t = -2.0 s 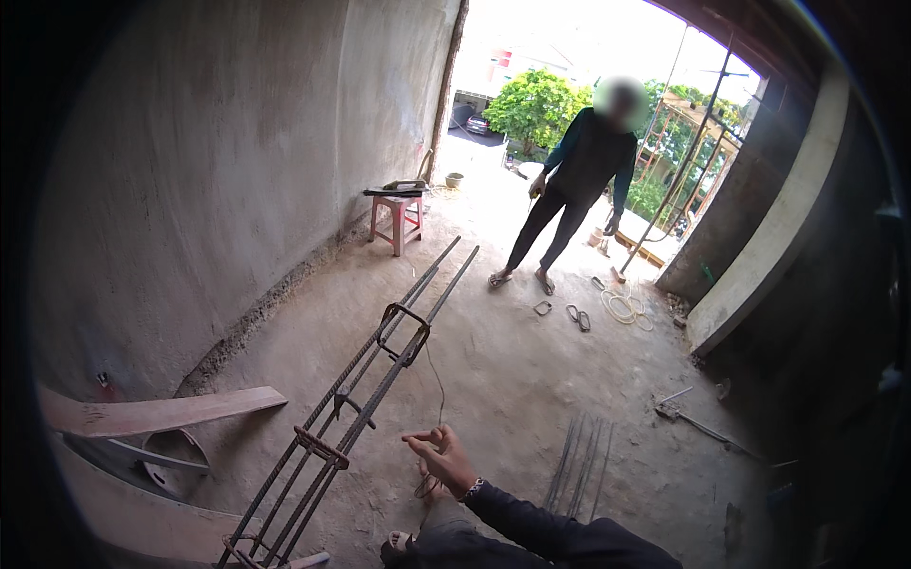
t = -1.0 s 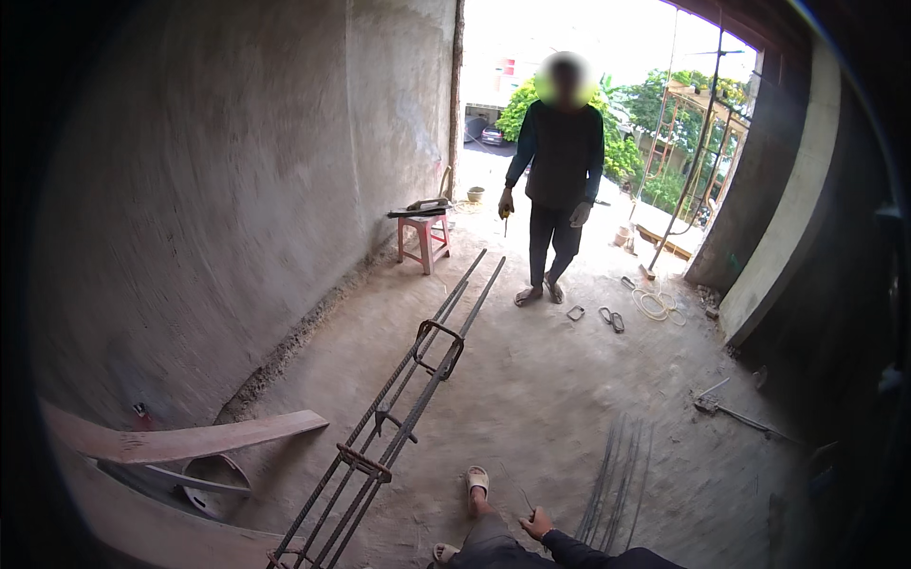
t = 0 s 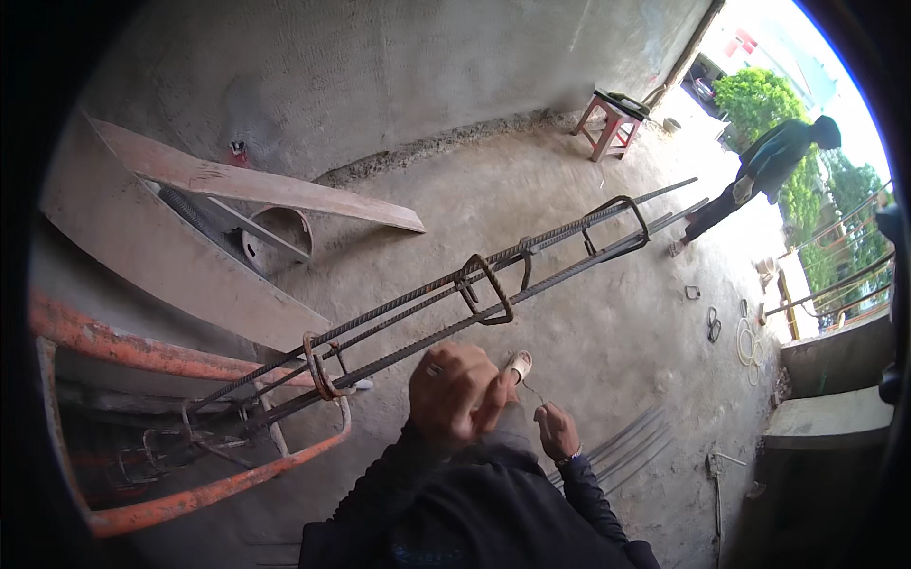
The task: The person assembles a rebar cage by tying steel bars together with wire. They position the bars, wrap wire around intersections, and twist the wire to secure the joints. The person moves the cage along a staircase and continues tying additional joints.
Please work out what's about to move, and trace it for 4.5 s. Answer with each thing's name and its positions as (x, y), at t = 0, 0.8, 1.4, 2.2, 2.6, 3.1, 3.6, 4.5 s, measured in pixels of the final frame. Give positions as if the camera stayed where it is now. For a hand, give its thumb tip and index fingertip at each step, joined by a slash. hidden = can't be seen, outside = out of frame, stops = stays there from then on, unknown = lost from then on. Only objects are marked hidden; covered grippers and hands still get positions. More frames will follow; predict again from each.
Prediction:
thin steel tie wire: (535, 394) (469, 371) (478, 356) (493, 334) (508, 334) (528, 305) stops
left hand: (503, 377)/(491, 366) (498, 323)/(463, 333) (464, 324)/(430, 325) (503, 322)/(476, 308) (512, 322)/(479, 319) (526, 321)/(496, 314) (536, 315)/(503, 308) (528, 319)/(497, 314)
right hand: (544, 406)/(541, 417) (483, 387)/(484, 402) (461, 344)/(463, 360) (481, 346)/(466, 349) (512, 358)/(512, 338) (522, 239)/(513, 226) (527, 303)/(532, 288) (552, 303)/(556, 297)

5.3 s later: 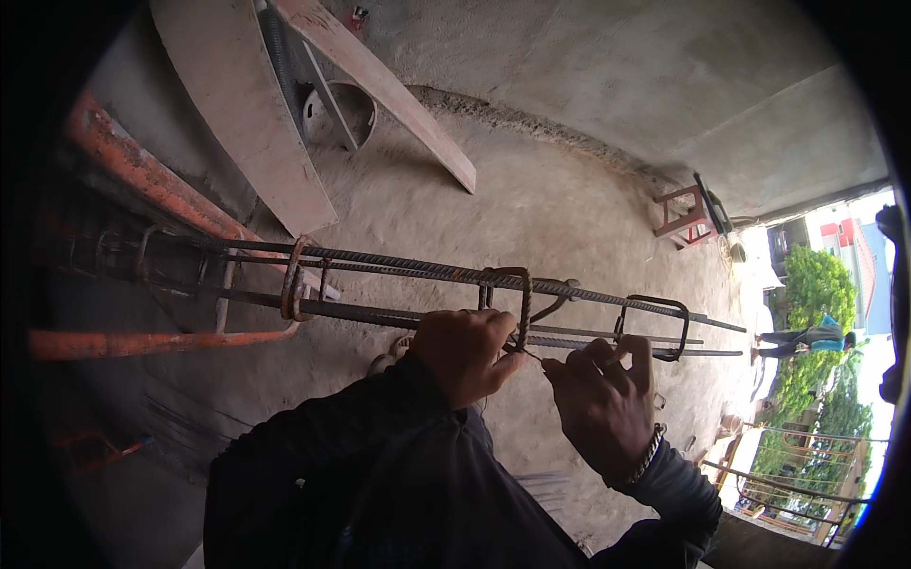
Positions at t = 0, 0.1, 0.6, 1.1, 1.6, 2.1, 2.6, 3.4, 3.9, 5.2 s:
thin steel tie wire: (531, 356) (532, 355) (528, 358) (523, 357) (488, 355) hidden hidden (505, 356) (515, 386) (526, 368)
left hand: (520, 360)/(496, 339) (519, 360)/(494, 336) (530, 347)/(481, 345) (523, 342)/(493, 342) (511, 337)/(480, 345) (514, 341)/(483, 342) (522, 338)/(484, 353) (514, 335)/(486, 349) (517, 342)/(489, 354) (536, 345)/(500, 342)
right hand: (560, 384)/(560, 372) (559, 381)/(560, 369) (554, 385)/(555, 368) (558, 373)/(555, 380) (480, 365)/(475, 368) (502, 351)/(480, 347) (493, 362)/(495, 336) (495, 364)/(508, 346) (489, 368)/(503, 351) (539, 380)/(534, 393)

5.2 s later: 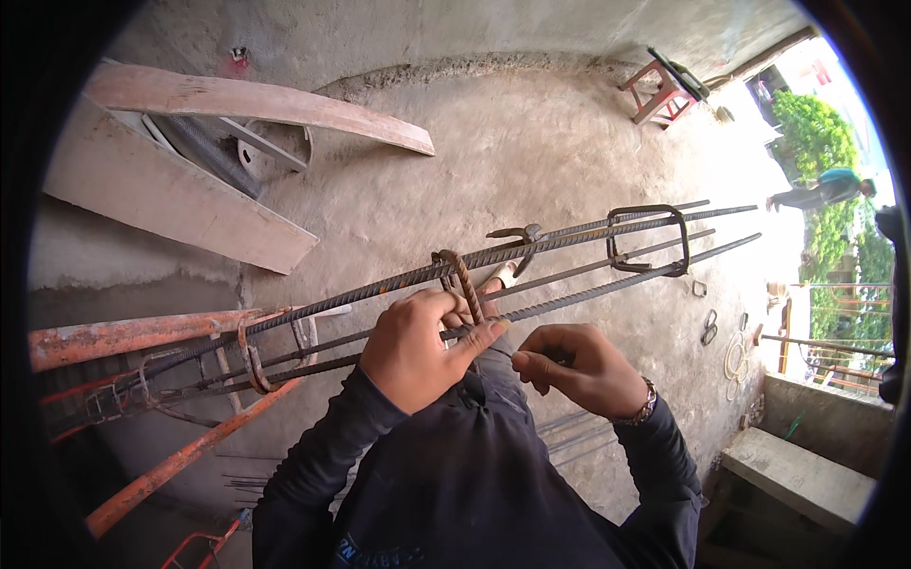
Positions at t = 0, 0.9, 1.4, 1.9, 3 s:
left hand: (498, 326)/(463, 333) (495, 373)/(462, 333) (501, 356)/(462, 326) (492, 327)/(459, 330) (487, 328)/(455, 326)
right hand: (517, 361)/(521, 371) (527, 351)/(531, 334) (539, 371)/(537, 358) (529, 369)/(524, 345) (523, 340)/(530, 334)

